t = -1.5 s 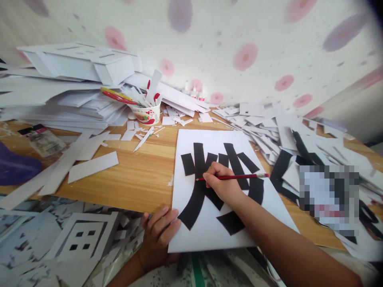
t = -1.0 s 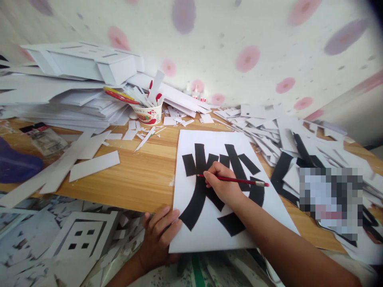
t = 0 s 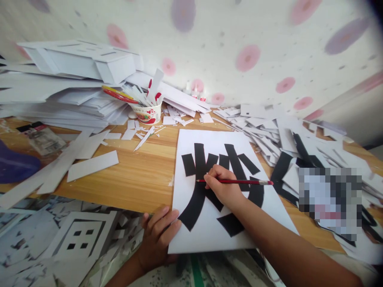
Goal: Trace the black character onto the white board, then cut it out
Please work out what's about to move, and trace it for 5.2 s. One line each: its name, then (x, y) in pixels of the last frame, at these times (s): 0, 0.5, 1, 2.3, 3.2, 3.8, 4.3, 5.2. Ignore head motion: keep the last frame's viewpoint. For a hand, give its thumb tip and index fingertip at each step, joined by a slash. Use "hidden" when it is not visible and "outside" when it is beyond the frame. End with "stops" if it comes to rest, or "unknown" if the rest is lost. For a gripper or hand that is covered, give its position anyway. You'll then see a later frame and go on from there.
red pencil: (234, 182) (235, 174) (232, 174) (215, 164) (217, 163) (221, 160) stops
left hand: (179, 250)/(181, 226) (175, 257)/(177, 227) (183, 197)/(188, 185) (183, 199)/(187, 183) (182, 198)/(187, 178) (183, 197)/(187, 177) (182, 197)/(187, 178) (178, 196)/(186, 179)
right hand: (207, 177)/(213, 184) (208, 170)/(216, 176) (206, 171)/(215, 177) (195, 168)/(202, 171) (199, 168)/(204, 172) (204, 166)/(210, 169) (204, 166)/(211, 167) (201, 162)/(209, 164)

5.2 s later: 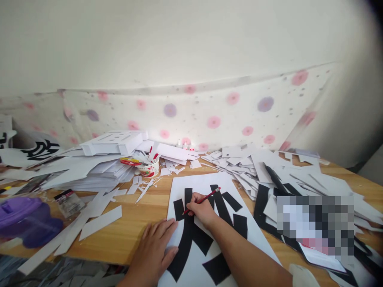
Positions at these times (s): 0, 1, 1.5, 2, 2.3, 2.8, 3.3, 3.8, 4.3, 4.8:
red pencil: (202, 200) (199, 197) (201, 198) (202, 200) (202, 201) (204, 199) (206, 195) (194, 197) stops
left hand: (172, 246)/(179, 225) (169, 247)/(177, 226) (170, 247)/(178, 227) (172, 249)/(180, 227) (173, 251)/(180, 228) (173, 250)/(178, 230) (176, 251)/(180, 230) stops
right hand: (188, 205)/(194, 206) (187, 206)/(192, 204) (188, 205)/(193, 205) (187, 205)/(193, 205) (187, 205)/(193, 206) (188, 205)/(194, 206) (190, 192)/(197, 199) (179, 206)/(186, 208) stops

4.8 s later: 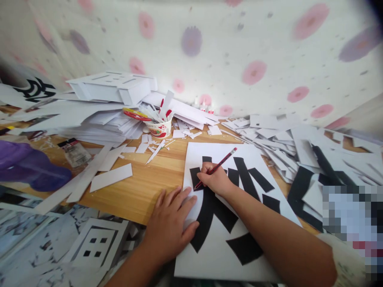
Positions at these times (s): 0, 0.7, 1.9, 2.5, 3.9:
right hand: (198, 175)/(206, 178) (198, 172)/(205, 175) (197, 168)/(204, 173) (196, 166)/(203, 172) (192, 165)/(201, 168)

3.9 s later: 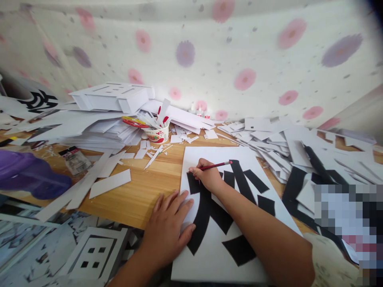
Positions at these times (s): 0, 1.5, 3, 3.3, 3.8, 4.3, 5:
red pencil: (210, 167) (210, 166) (211, 166) (211, 166) (215, 163) (216, 163) (219, 162)
left hand: (187, 223)/(193, 202) (187, 194)/(188, 176) (186, 185)/(188, 176) stops
right hand: (189, 168)/(198, 171) (190, 167)/(197, 171) (194, 167)/(200, 171) (195, 166)/(201, 171) (199, 165)/(203, 170) (202, 165)/(206, 169) (204, 164)/(207, 168)

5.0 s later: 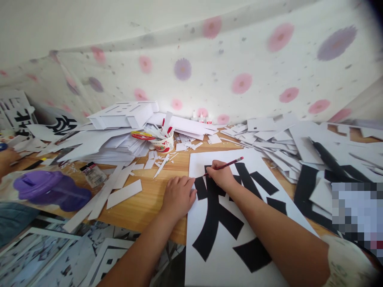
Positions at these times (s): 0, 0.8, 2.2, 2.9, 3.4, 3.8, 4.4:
left hand: (193, 190)/(195, 181) (196, 185)/(203, 176) stops
right hand: (209, 169)/(213, 173) (210, 171)/(214, 174) (212, 177)/(217, 179) (212, 178)/(217, 180) (213, 177)/(217, 178) (213, 174)/(217, 175) (213, 172)/(218, 174)

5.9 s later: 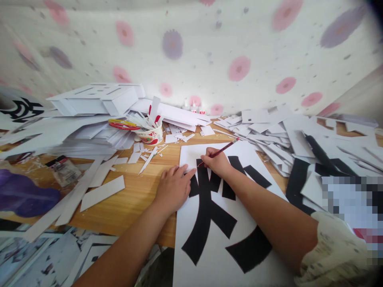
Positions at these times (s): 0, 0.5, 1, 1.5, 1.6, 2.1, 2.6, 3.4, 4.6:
red pencil: (216, 154) (218, 152) (218, 150) (225, 148) (225, 148) (217, 149) (218, 150) (222, 148) (227, 148)
left hand: (187, 182)/(195, 171) (187, 182)/(196, 171) (186, 183)/(195, 171) (186, 183)/(195, 171) (186, 180)/(195, 170) (186, 163)/(193, 161) (186, 164)/(198, 158) stops
right hand: (202, 158)/(208, 161) (200, 155)/(208, 158) (199, 153)/(207, 157) (205, 146)/(212, 152) (205, 147)/(212, 152) (200, 152)/(207, 156) (204, 152)/(210, 155) (211, 152)/(216, 153) (214, 151)/(221, 153)

